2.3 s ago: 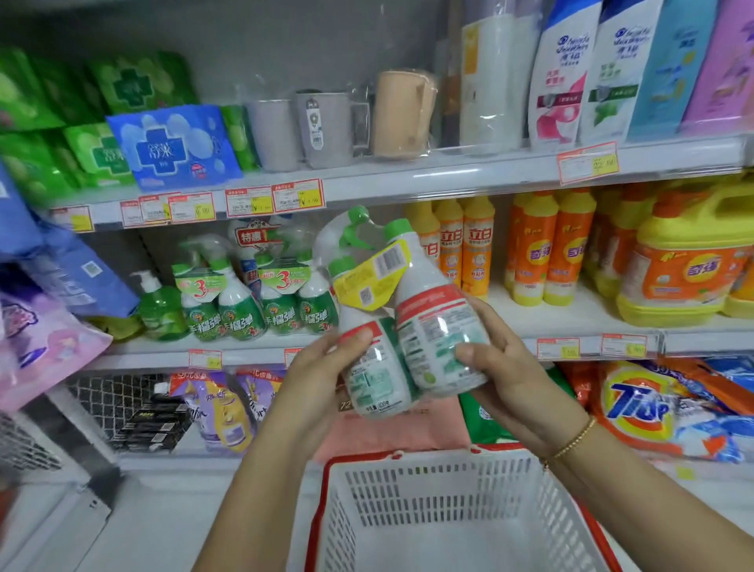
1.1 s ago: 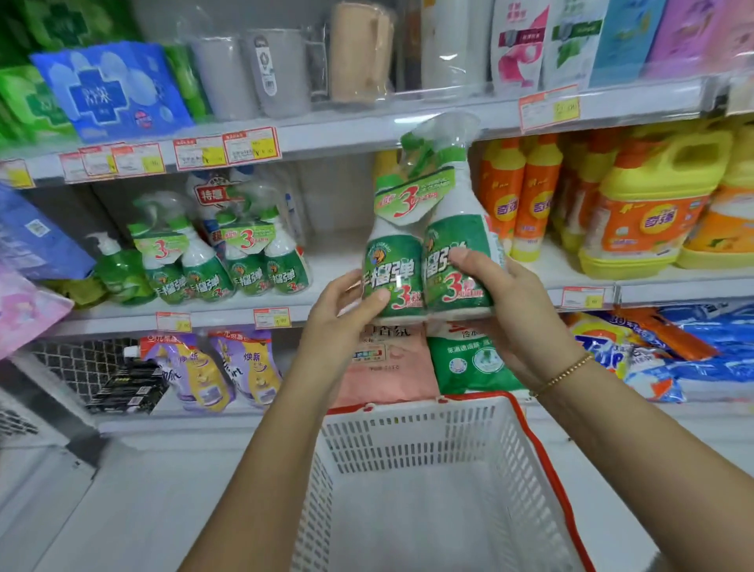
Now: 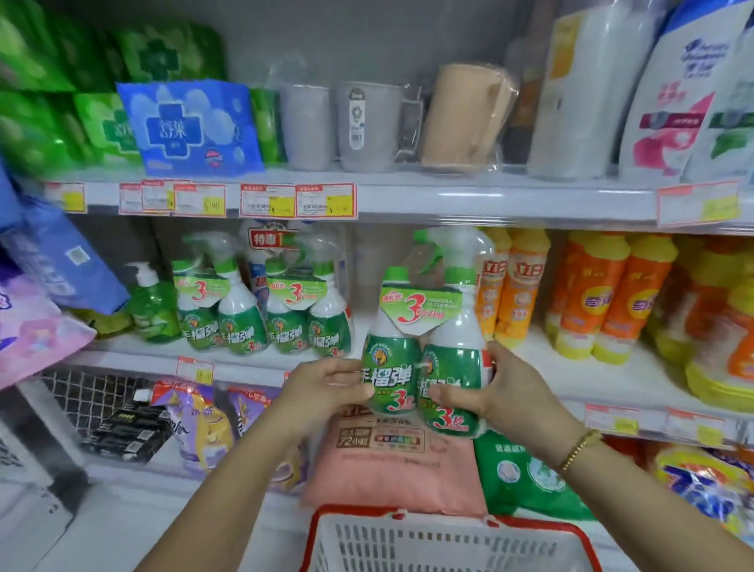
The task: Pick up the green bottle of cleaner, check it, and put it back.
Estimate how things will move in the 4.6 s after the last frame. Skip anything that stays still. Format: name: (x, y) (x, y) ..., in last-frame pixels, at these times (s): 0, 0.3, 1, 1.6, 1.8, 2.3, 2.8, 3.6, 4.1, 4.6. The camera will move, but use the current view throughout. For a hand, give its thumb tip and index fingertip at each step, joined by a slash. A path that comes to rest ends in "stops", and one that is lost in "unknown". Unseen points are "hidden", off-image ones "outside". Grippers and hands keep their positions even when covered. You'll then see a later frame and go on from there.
green spray cleaner twin pack: (429, 333) (406, 306) (383, 260) (394, 261) (388, 231) hidden hidden hidden hidden hidden
green spray cleaner twin pack: (306, 301) (307, 299) (311, 299) (347, 306) (372, 306) (385, 284) (398, 284) stops
green spray cleaner twin pack: (217, 297) (217, 297) (217, 297) (217, 297) (217, 297) (217, 297) (217, 297) (276, 297) (369, 297) (377, 292)
left hand: (385, 391)/(369, 366) (325, 342)/(285, 304) (329, 334)/(267, 287) (362, 342)/(296, 292) (391, 340)/(324, 296) (387, 305)/(342, 280) (345, 299)/(339, 293) (292, 328)/(250, 298) (407, 323)/(324, 307) (408, 319)/(337, 292)
right hand: (424, 395)/(455, 366) (395, 350)/(433, 318) (378, 293)/(400, 296) (389, 287)/(390, 299) (396, 332)/(396, 308) (405, 373)/(413, 368) (410, 367)/(416, 363) (408, 363)/(416, 365) (454, 371)/(461, 376) (480, 369)/(492, 362)

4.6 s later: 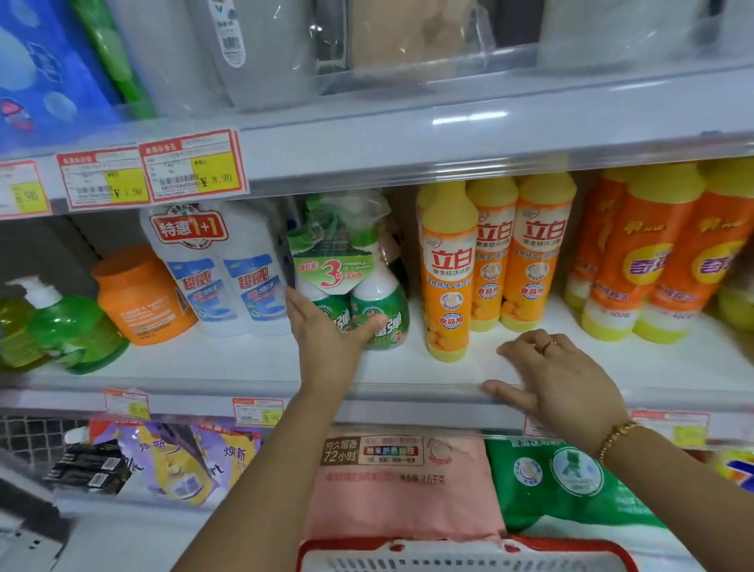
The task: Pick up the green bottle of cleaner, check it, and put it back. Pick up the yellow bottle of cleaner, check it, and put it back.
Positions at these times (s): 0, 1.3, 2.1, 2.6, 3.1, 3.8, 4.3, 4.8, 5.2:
yellow and orange detergent bottle: (448, 268) (527, 486) hidden outside outside (258, 312) (234, 291) stops
left hand: (384, 314)/(287, 287) outside/(519, 403) outside/(287, 528) outside/(324, 486) (224, 530)/(298, 516) (296, 342)/(242, 280) (253, 302)/(227, 264) (276, 325)/(262, 305) (468, 241)/(432, 217)
right hand: (486, 378)/(502, 354) outside/(592, 468) unknown

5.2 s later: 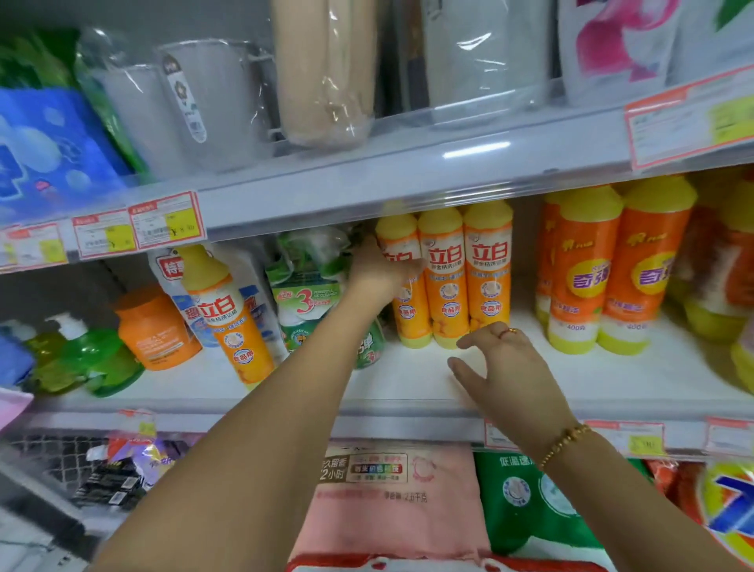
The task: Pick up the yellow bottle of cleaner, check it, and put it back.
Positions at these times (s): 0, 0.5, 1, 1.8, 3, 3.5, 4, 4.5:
yellow and orange detergent bottle: (404, 277) (352, 323) (44, 543) outside (303, 470) (141, 346) (187, 326) (183, 327)
left hand: (427, 263)/(397, 244) (398, 360)/(368, 316) unknown
right hand: (449, 355)/(456, 337) (409, 412)/(423, 310) outside/(268, 570) outside (345, 569)/(354, 490) (391, 378)/(403, 382) (384, 390)/(396, 393) (493, 371)/(506, 380)

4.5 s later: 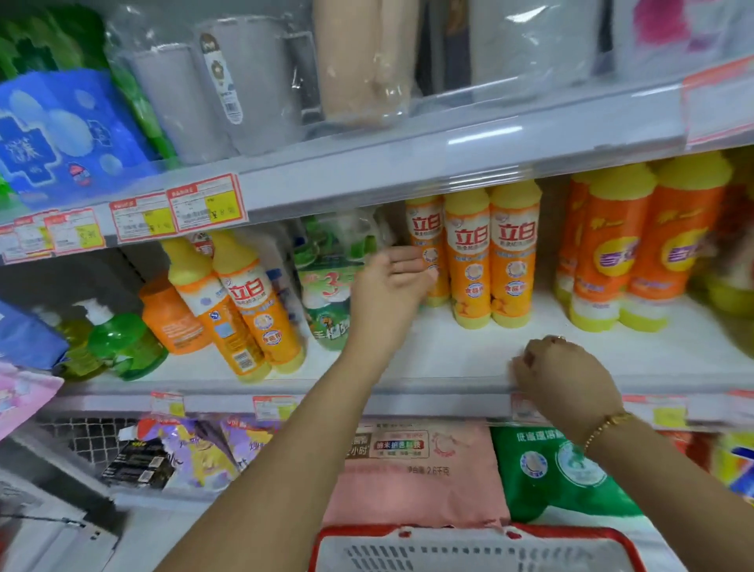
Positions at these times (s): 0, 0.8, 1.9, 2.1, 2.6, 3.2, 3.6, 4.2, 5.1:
yellow and orange detergent bottle: (469, 257) (456, 359) outside (303, 568) outside outside (315, 317) (287, 301) (282, 296)
left hand: (432, 275)/(421, 257) (490, 394)/(466, 332) outside/(297, 464) outside/(298, 485) outside/(315, 542) (406, 512)/(412, 487) (349, 345)/(311, 304) (305, 300)/(288, 285) (540, 285)/(518, 247)
right hand: (518, 349)/(530, 358) (477, 402)/(491, 310) outside outside unknown

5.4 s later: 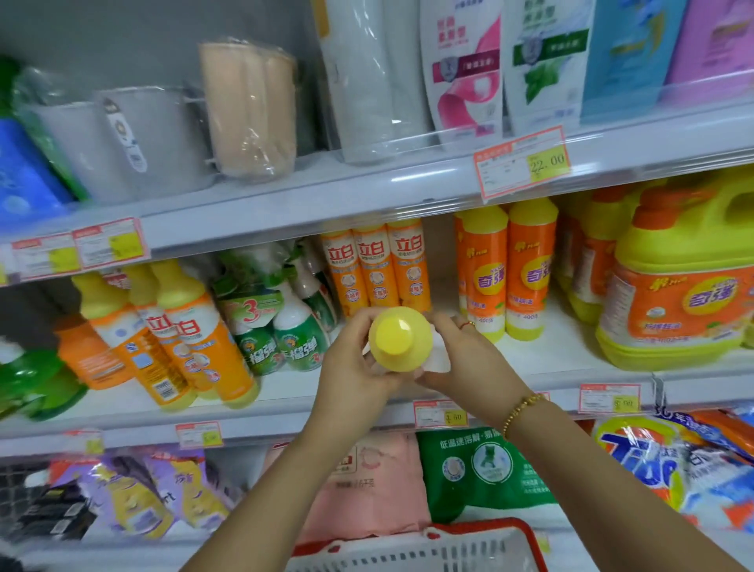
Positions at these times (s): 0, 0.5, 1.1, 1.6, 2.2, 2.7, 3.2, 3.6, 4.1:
yellow and orange detergent bottle: (401, 339) (174, 404) outside outside outside (267, 509) (259, 325) (261, 323) (259, 308)
left hand: (420, 373)/(401, 324) (160, 411)/(174, 361) outside/(89, 493) (122, 570)/(183, 493) outside/(251, 548) (278, 517)/(287, 459) (289, 345)/(265, 315) (277, 329)/(265, 319) (371, 288)/(347, 261)
right hand: (409, 373)/(414, 313) (313, 496)/(316, 381) outside/(244, 569) outside outside outside/(303, 523) (384, 375)/(395, 371) (389, 364)/(401, 364) (414, 330)/(420, 314)

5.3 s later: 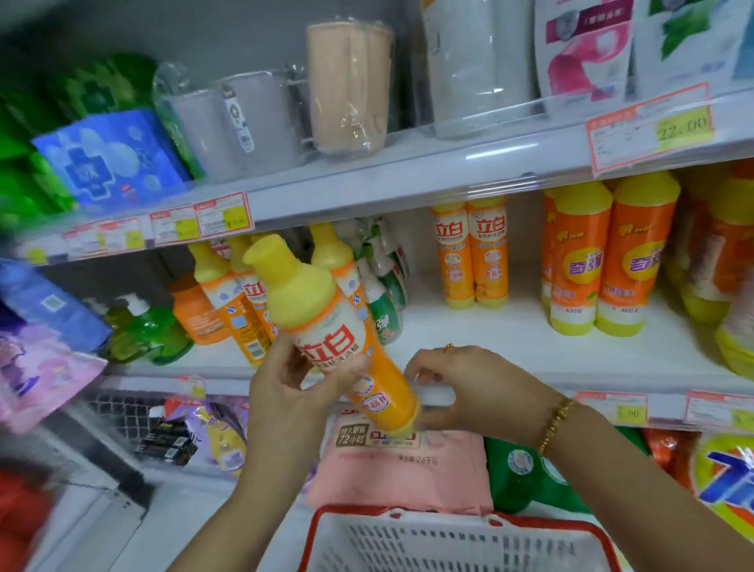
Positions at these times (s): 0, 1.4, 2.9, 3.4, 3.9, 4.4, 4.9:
yellow and orange detergent bottle: (336, 336) (265, 494) (411, 288) (398, 288) (394, 278) stops
yellow and orange detergent bottle: (454, 254) (454, 254) (454, 254) (454, 254) (454, 254) (450, 258) (458, 282)
left hand: (385, 368)/(347, 327) (270, 458)/(299, 406) (434, 324)/(399, 281) (418, 305)/(388, 278) (466, 310)/(436, 283) (471, 257)/(444, 247) (508, 313)/(458, 270)
right hand: (407, 422)/(395, 369) outside/(335, 535) (443, 332)/(441, 309) (503, 355)/(520, 368) (513, 344)/(522, 343) (500, 315)/(503, 286) (491, 362)/(509, 285)

